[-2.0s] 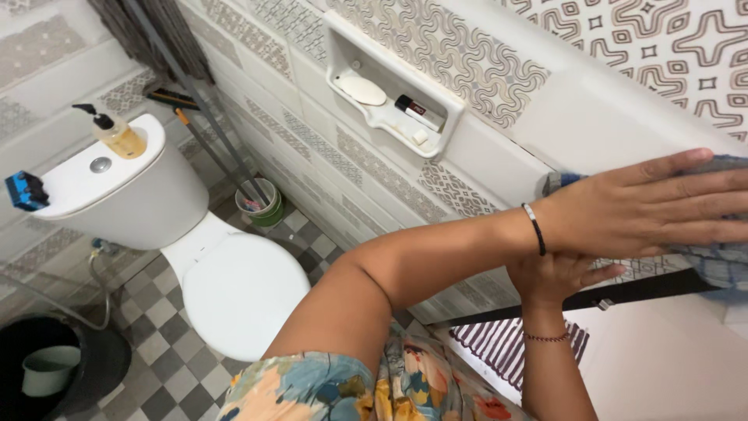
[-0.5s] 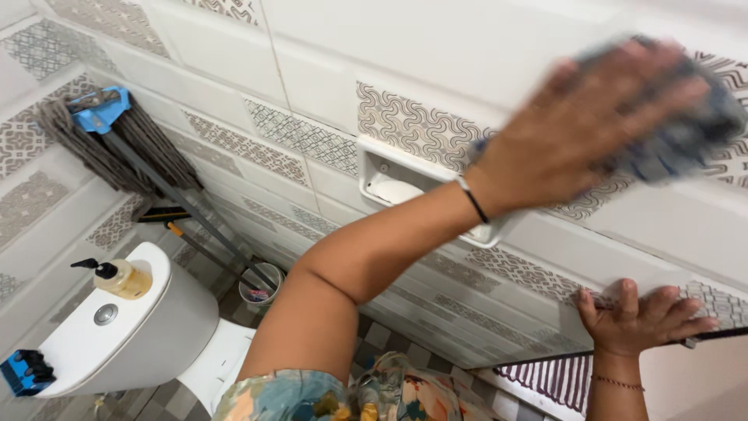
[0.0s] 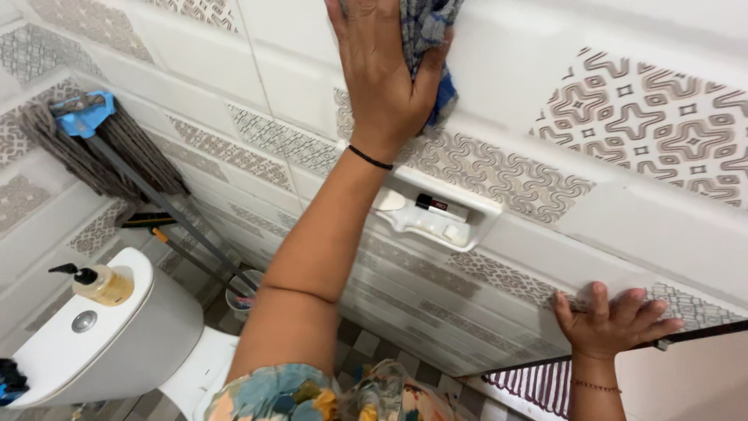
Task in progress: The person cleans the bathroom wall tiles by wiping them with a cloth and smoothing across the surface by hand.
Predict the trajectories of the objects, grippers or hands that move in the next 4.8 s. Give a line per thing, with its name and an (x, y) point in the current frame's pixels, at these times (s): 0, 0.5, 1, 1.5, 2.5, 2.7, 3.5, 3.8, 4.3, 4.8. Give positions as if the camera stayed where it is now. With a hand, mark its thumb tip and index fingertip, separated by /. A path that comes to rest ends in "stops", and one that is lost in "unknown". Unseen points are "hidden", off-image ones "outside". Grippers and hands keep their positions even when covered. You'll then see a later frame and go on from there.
grey and blue striped cloth: (423, 41) (515, 31) (556, 155) (332, 67) (574, 117) (592, 90) (356, 55) (636, 307) outside (537, 93)
left hand: (448, 37)/outside (531, 5)/(502, 1) (536, 166)/(578, 127) (357, 77)/(289, 42) (564, 136)/(594, 82) (586, 133)/(602, 56) (366, 56)/(330, 13) (600, 329)/(639, 266) (444, 142)/(417, 61) (469, 115)/(438, 49)
right hand: (559, 297)/(600, 281) (563, 295)/(606, 281) (560, 299)/(598, 283) (563, 301)/(602, 285) (565, 298)/(605, 284) (562, 297)/(601, 284) (558, 300)/(606, 287) (610, 367)/(664, 316) outside (496, 129)/(478, 77)

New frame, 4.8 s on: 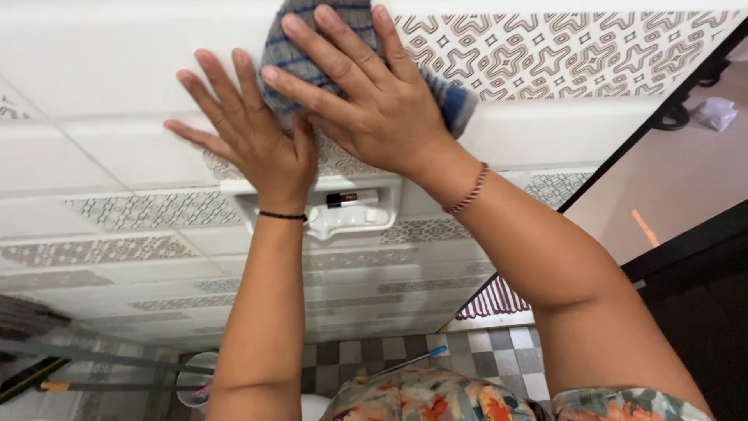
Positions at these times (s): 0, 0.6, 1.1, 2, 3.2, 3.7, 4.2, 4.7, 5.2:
grey and blue striped cloth: (345, 61) (616, 54) (491, 31) (618, 38) (589, 132) (484, 134) (547, 173) (522, 135) (468, 129)
left hand: (303, 105)/(237, 56) (306, 105)/(232, 64) (283, 94)/(201, 52) (287, 104)/(215, 63) (299, 97)/(231, 59) (303, 96)/(234, 56) (300, 100)/(231, 61) (297, 99)/(226, 57) (295, 102)/(238, 60)
right hand: (331, 107)/(283, 67) (595, 38)/outside (421, 57)/outside (576, 71)/(591, 10) (539, 137)/(582, 103) (437, 147)/(444, 122) (503, 175)/(544, 159) (480, 144)/(502, 115) (436, 144)/(424, 121)

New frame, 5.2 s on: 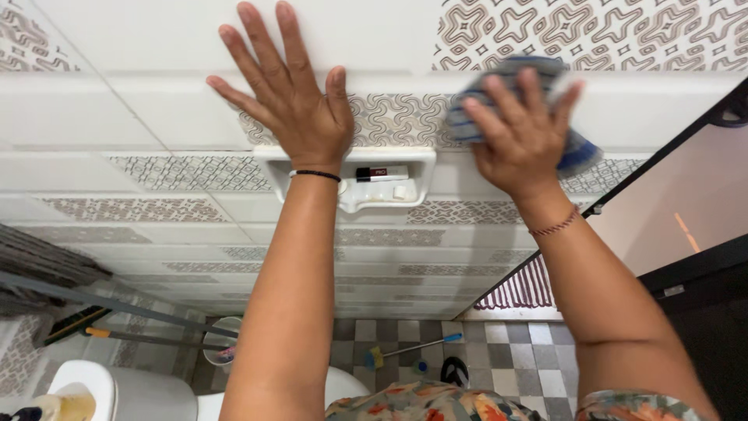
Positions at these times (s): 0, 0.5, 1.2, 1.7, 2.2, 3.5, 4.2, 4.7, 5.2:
grey and blue striped cloth: (517, 111) (482, 39) (617, 65) (584, 161) (561, 229) (114, 108) (159, 124) (296, 120) (100, 167)
right hand: (479, 125)/(469, 98) (432, 51)/(415, 12) (588, 54)/(624, 20) unknown

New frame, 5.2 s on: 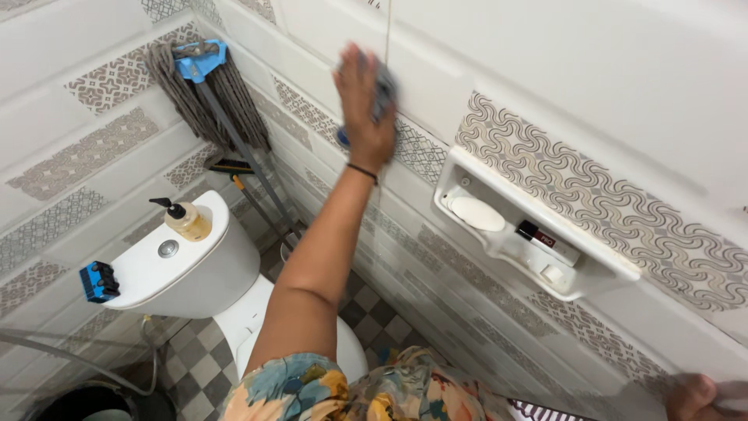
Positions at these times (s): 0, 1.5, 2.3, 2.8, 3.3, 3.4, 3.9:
grey and blue striped cloth: (374, 96) (409, 93) (521, 42) (534, 20) (580, 26) (595, 29) outside
left hand: (395, 96)/(378, 59) (435, 101)/(414, 63) (633, 92)/(660, 49) (639, 67)/(654, 10) unknown

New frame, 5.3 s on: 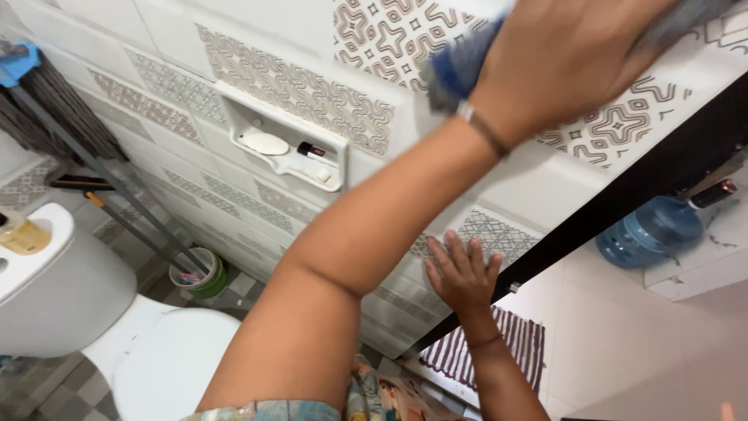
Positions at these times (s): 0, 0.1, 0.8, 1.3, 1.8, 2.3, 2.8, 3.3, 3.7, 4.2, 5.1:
grey and blue striped cloth: (561, 35) (550, 78) (566, 228) (403, 13) (391, 9) (464, 53) (441, 130) (335, 110) (362, 116) (371, 38) (400, 191)
left hand: (638, 61)/(649, 16) (589, 110)/(609, 62) (292, 65)/outside (233, 4)/outside (239, 8)/outside (225, 4)/outside (233, 2)/outside (228, 12)/outside (227, 13)/outside (226, 11)/outside (225, 9)/outside
right hand: (428, 256)/(434, 236) (432, 259)/(438, 239) (588, 226)/(610, 209) (364, 43)/outside (329, 14)/outside (439, 47)/(439, 18) (419, 139)/(420, 97) (310, 117)/(287, 84) (329, 137)/(326, 100) (348, 72)/(336, 10) (375, 191)/(382, 169)

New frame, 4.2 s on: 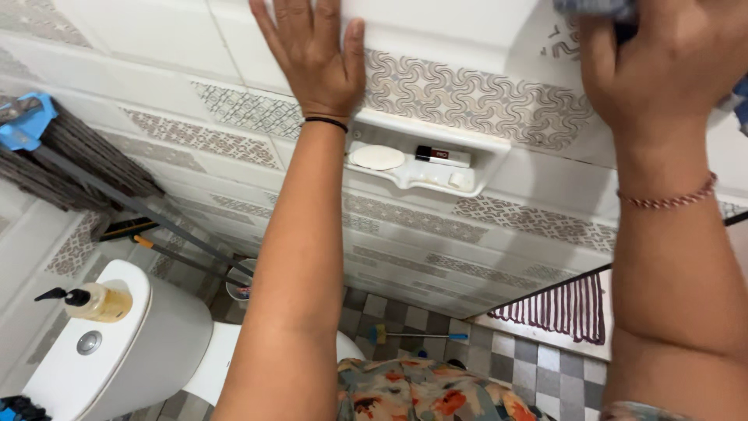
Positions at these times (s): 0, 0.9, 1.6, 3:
grey and blue striped cloth: (637, 18) (569, 179) (623, 189) (624, 138)
right hand: (575, 65)/outside (529, 184)/(542, 160) (590, 184)/(611, 164) (564, 142)/(605, 112)

